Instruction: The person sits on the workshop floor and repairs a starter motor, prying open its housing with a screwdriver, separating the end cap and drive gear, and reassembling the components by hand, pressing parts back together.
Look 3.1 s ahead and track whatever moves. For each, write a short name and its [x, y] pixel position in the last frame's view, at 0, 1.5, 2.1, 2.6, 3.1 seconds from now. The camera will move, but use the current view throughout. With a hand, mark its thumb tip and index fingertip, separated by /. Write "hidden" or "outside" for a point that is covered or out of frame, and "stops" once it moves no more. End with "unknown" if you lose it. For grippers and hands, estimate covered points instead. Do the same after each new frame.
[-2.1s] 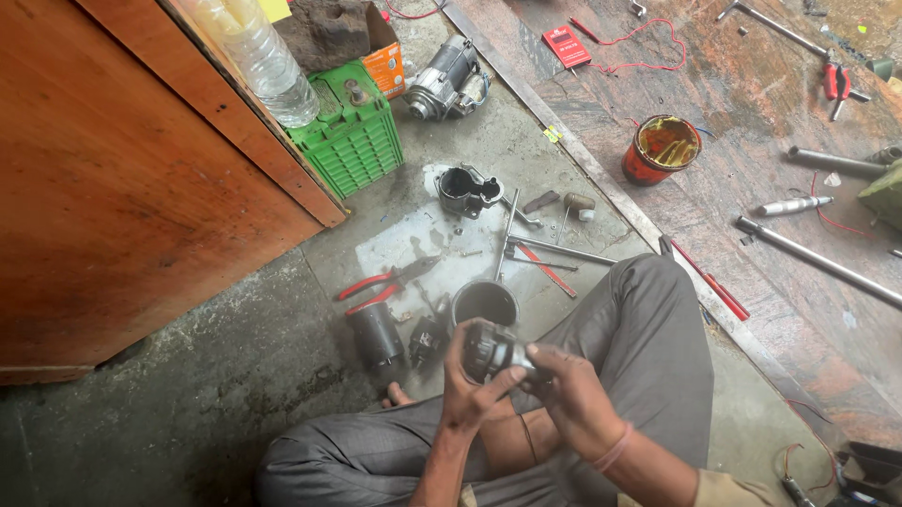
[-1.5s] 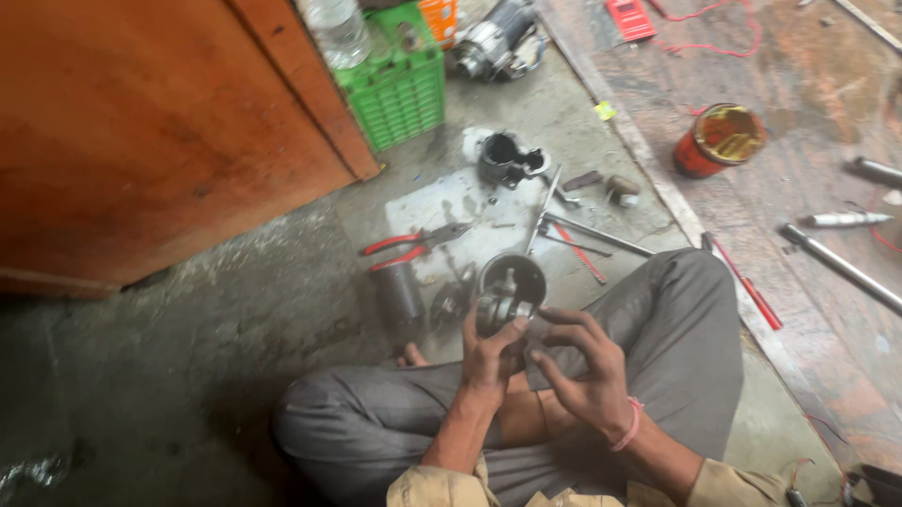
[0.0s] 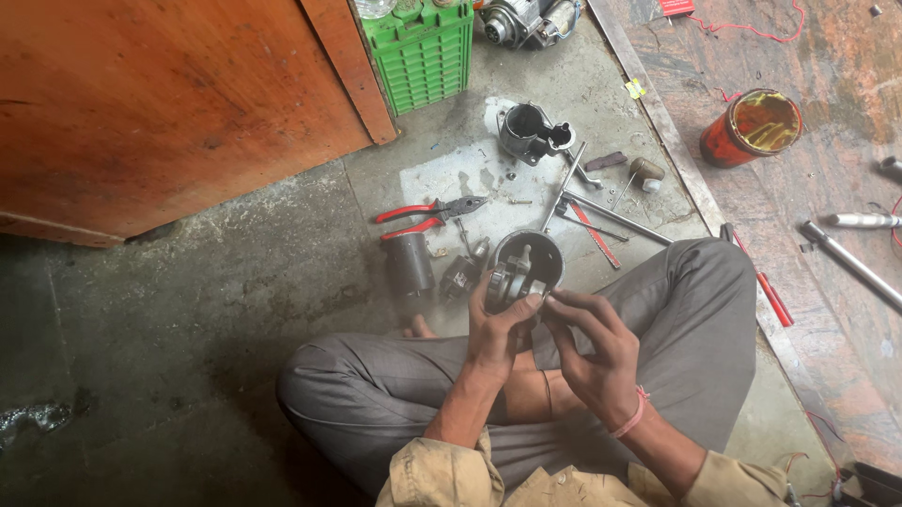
small brown sandpaper piece: [547, 304] [567, 314] [547, 306] [558, 307] [573, 331]
left hand: [535, 299]/[524, 273] [542, 307]/[525, 269] [511, 301]/[505, 285] [500, 300]/[491, 274] [517, 314]/[500, 272]
right hand: [553, 319]/[553, 301] [565, 319]/[567, 303] [548, 323]/[551, 307] [551, 317]/[556, 299] [569, 305]/[565, 319]

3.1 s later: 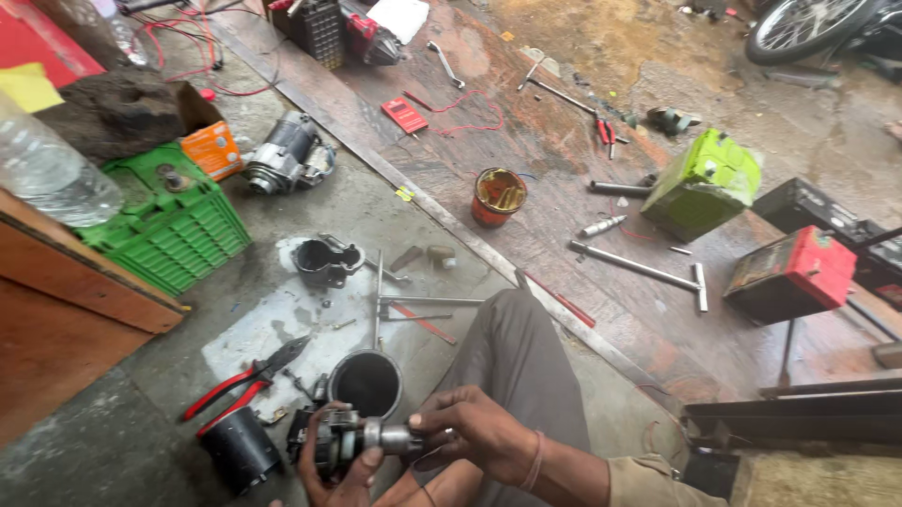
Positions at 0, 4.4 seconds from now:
starter drive gear assembly with shaft: [358, 438] [356, 387]
left hand: [379, 446]/[348, 410] [363, 414]/[311, 389]
right hand: [413, 418]/[417, 433] [414, 370]/[416, 376]

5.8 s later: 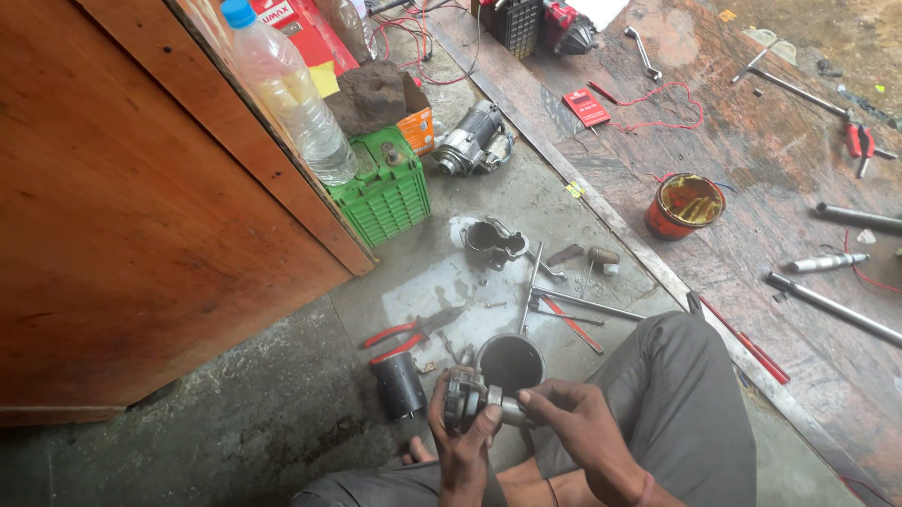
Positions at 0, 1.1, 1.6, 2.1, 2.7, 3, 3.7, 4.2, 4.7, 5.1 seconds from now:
starter drive gear assembly with shaft: [479, 403] [500, 417] [500, 422] [453, 384] [439, 295] [433, 286] stops
silver starter motor housing: [493, 244] [493, 244] [493, 244] [493, 244] [493, 244] [493, 244] [493, 244] [495, 239] [504, 347] [501, 360]
small brown sandpaper piece: [530, 413] [538, 429] [550, 436] [589, 379] hidden hidden hidden hidden hidden [549, 362]
left hand: [494, 408]/[474, 374] [511, 434]/[479, 389] [521, 438]/[490, 389] [471, 385]/[438, 362] [457, 304]/[415, 287] [445, 288]/[417, 295] [470, 278]/[437, 228] [497, 263]/[485, 221] [517, 359]/[491, 345] [519, 373]/[490, 361]
right hand: [525, 397]/[520, 410] [541, 410]/[535, 425] [541, 413]/[526, 433] [583, 370]/[579, 379] [552, 405]/[552, 385] [557, 396]/[551, 371] [552, 381]/[552, 364] [549, 375]/[553, 361] [545, 344]/[556, 340] [582, 320]/[579, 317]

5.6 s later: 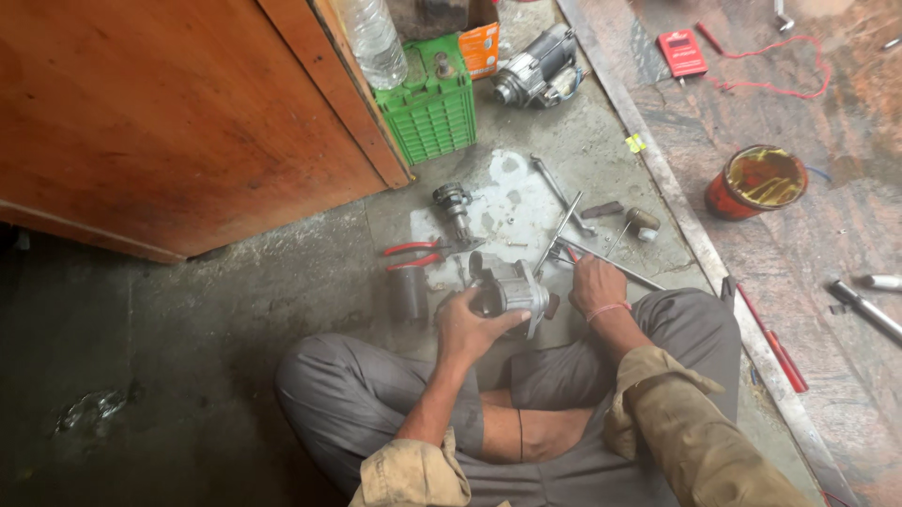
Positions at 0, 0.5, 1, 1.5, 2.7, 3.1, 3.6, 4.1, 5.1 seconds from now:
silver starter motor housing: [510, 293] [504, 296] [500, 290] [498, 278] [510, 295] stops
red hacksaw blade: [572, 255] [571, 255] [527, 253] [529, 243] [533, 304] [528, 300] [524, 301] [529, 294] hidden
left hand: [523, 314]/[492, 294] [517, 316]/[480, 288] [533, 319]/[484, 289] [509, 293]/[474, 241] [510, 259]/[484, 274] stops
right hand: [579, 275]/[584, 264] [578, 265]/[574, 272] [517, 271]/[528, 255] [517, 261]/[519, 252] [536, 293]/[529, 278] [529, 298]/[519, 280] [533, 299]/[520, 282] [533, 300]/[520, 282] [536, 318]/[517, 289]

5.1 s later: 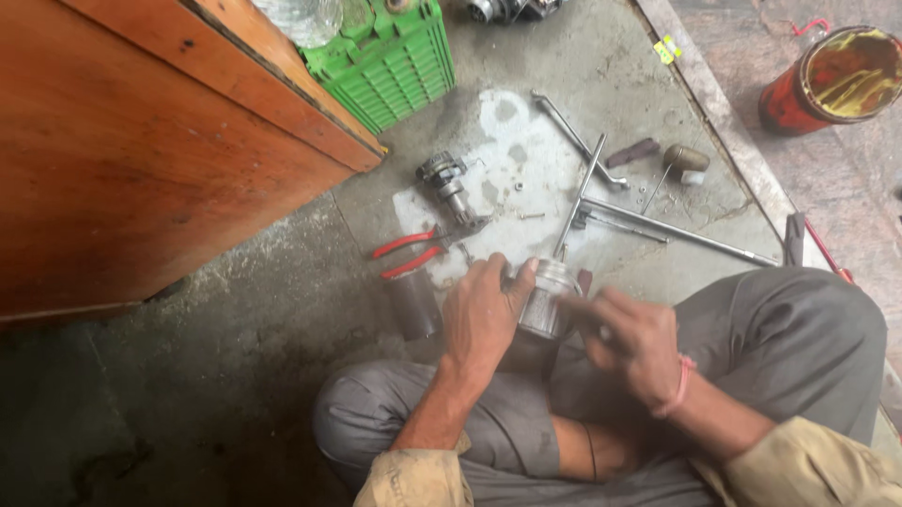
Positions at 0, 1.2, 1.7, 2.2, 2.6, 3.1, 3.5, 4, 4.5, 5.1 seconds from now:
red hacksaw blade: hidden [608, 283] [593, 280] [567, 290] [569, 300] [588, 335] [586, 307] [590, 320] [595, 333] hidden
left hand: [536, 266]/[504, 273] [534, 264]/[503, 273] [532, 260]/[501, 274] [537, 291]/[522, 259] [540, 309]/[554, 285] [527, 299]/[546, 280] [522, 299]/[542, 279] stops
right hand: [583, 327]/[556, 301] [657, 273]/[628, 269] [607, 320]/[600, 266] [587, 294]/[594, 285] [586, 308]/[579, 294] [561, 325]/[570, 319] [564, 313]/[583, 314] [554, 325]/[577, 327] [555, 324]/[577, 324] [570, 315]/[579, 316]

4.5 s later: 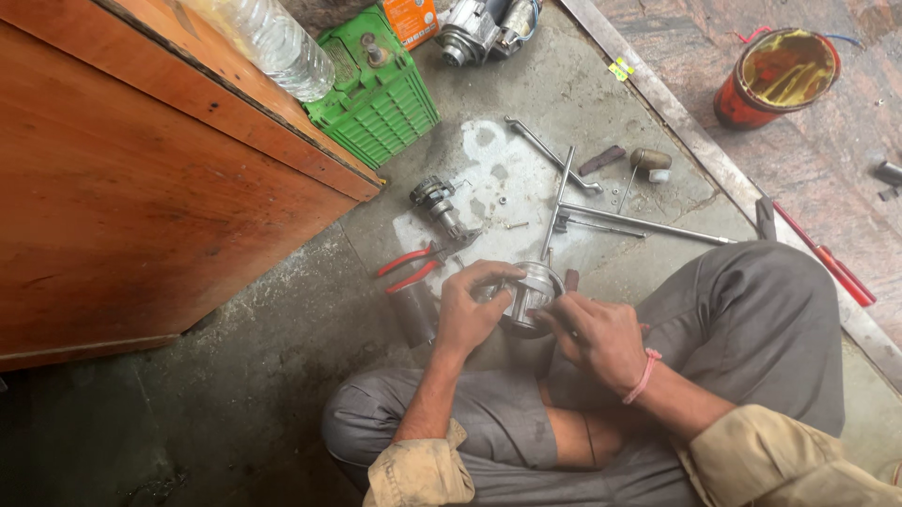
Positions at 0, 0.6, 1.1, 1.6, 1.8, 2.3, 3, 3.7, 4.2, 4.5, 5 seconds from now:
red hacksaw blade: [575, 318] hidden hidden hidden hidden hidden hidden hidden [566, 293] [567, 292] [568, 303]
right hand: [538, 314]/[558, 312] [551, 305]/[559, 304] [564, 309]/[566, 299] [556, 308]/[561, 301] [554, 312]/[564, 309] [560, 304]/[567, 297] [557, 309]/[566, 304] [548, 296]/[570, 298] [549, 299]/[571, 301] [547, 300]/[570, 304] [541, 314]/[562, 314]

